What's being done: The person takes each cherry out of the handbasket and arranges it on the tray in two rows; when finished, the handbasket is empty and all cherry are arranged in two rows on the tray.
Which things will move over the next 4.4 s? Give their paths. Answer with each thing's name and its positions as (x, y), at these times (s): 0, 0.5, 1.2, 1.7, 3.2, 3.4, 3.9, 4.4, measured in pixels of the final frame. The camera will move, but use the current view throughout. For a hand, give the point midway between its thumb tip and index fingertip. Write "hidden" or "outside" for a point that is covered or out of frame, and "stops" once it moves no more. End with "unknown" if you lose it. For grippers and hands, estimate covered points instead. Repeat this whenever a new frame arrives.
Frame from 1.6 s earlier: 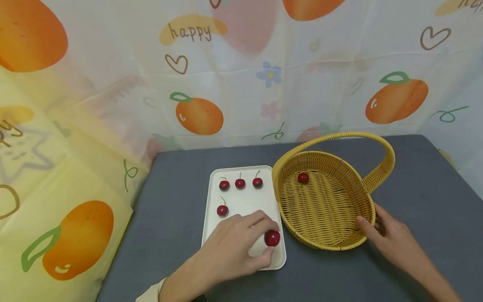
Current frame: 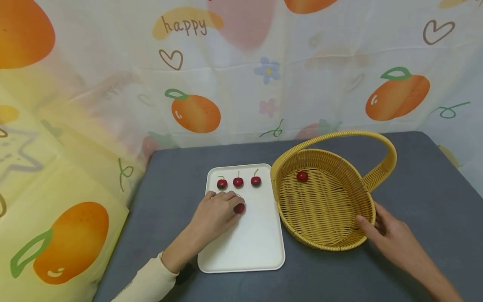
left hand: (235, 209) (237, 208) (244, 207) (289, 220) (308, 174) (307, 175) (304, 176) (306, 180)

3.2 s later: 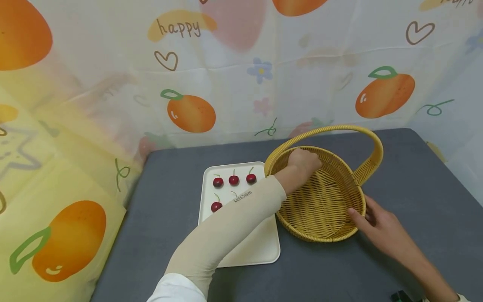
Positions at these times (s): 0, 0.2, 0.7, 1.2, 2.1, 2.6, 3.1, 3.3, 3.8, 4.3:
dark red cherry: hidden hidden hidden hidden (263, 224) (248, 207) (252, 202) (254, 201) stops
left hand: (301, 171) (300, 172) (297, 173) (299, 176) (262, 225) (246, 209) (247, 203) (249, 202) (251, 203) (252, 205)

